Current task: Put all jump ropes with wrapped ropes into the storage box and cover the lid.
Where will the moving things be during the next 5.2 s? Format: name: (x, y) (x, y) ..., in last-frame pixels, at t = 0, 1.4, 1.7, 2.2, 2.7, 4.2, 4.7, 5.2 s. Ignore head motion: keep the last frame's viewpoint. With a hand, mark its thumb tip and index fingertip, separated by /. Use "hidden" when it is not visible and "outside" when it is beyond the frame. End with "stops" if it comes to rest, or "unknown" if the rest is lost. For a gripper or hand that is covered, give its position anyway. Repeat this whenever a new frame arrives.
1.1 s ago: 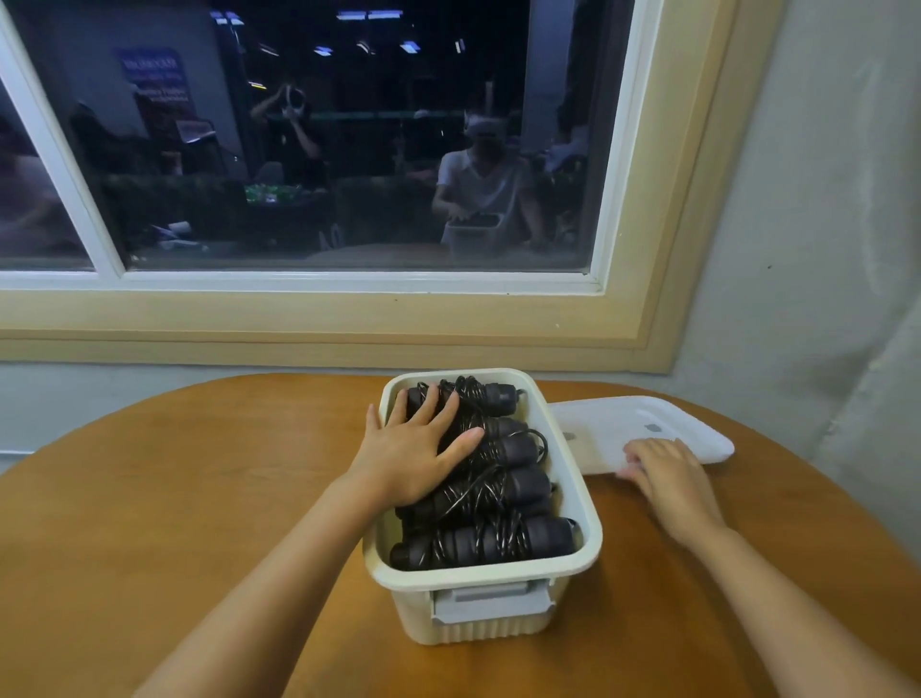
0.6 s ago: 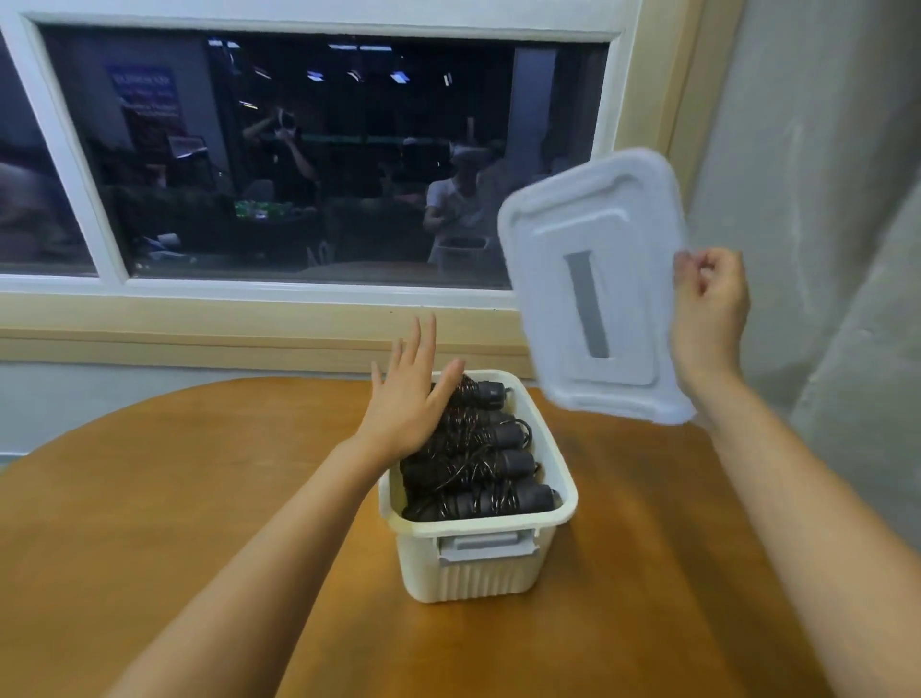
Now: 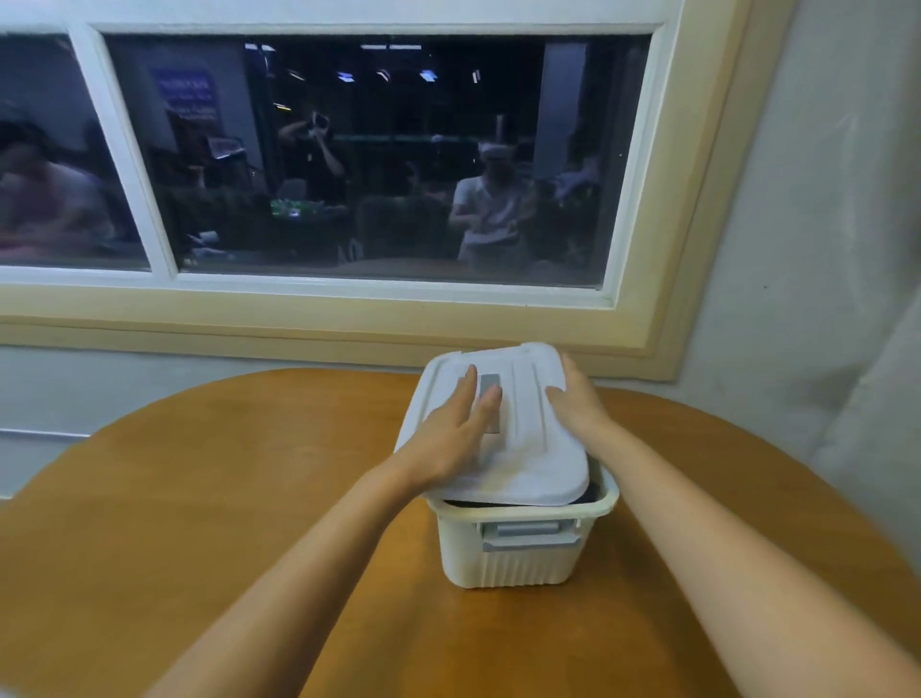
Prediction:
white plastic lid with gray handle: (494, 417) (511, 426) (511, 429) (512, 429) (491, 419) (461, 408) (465, 410) (497, 417)
cream plastic storage box: (515, 515) (512, 517) (512, 520) (514, 521) (474, 491) (468, 494) (475, 495) (495, 504)
left hand: (498, 394)/(478, 366) (497, 538)/(493, 474) (504, 572)/(494, 486) (502, 520)/(486, 478) (400, 441)/(415, 423) (412, 406)/(424, 396) (453, 499)/(457, 435) (437, 496)/(445, 454)
right hand: (552, 382)/(547, 350) (591, 520)/(580, 464) (572, 552)/(579, 472) (568, 516)/(580, 487) (496, 502)/(480, 474) (547, 501)/(564, 452) (555, 483)/(542, 429) (569, 501)/(566, 462)

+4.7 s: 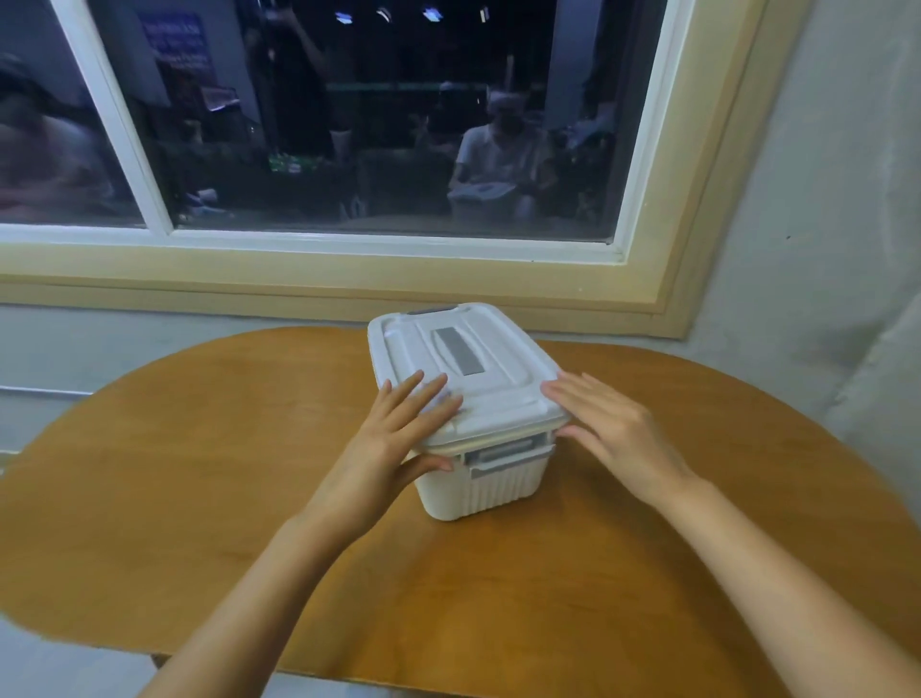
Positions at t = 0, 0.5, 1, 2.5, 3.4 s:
white plastic lid with gray handle: (463, 363) (497, 370) (497, 373) (509, 379) (506, 379)
cream plastic storage box: (475, 449) (495, 457) (494, 461) (501, 450) (504, 451)
left hand: (450, 452)/(455, 388) (435, 449)/(442, 407) (459, 484)/(445, 415) (550, 431)/(561, 404) (490, 383)/(479, 346)
right hand: (556, 437)/(544, 382) (570, 454)/(568, 415) (556, 483)/(566, 426) (651, 395)/(626, 364) (525, 372)/(532, 341)

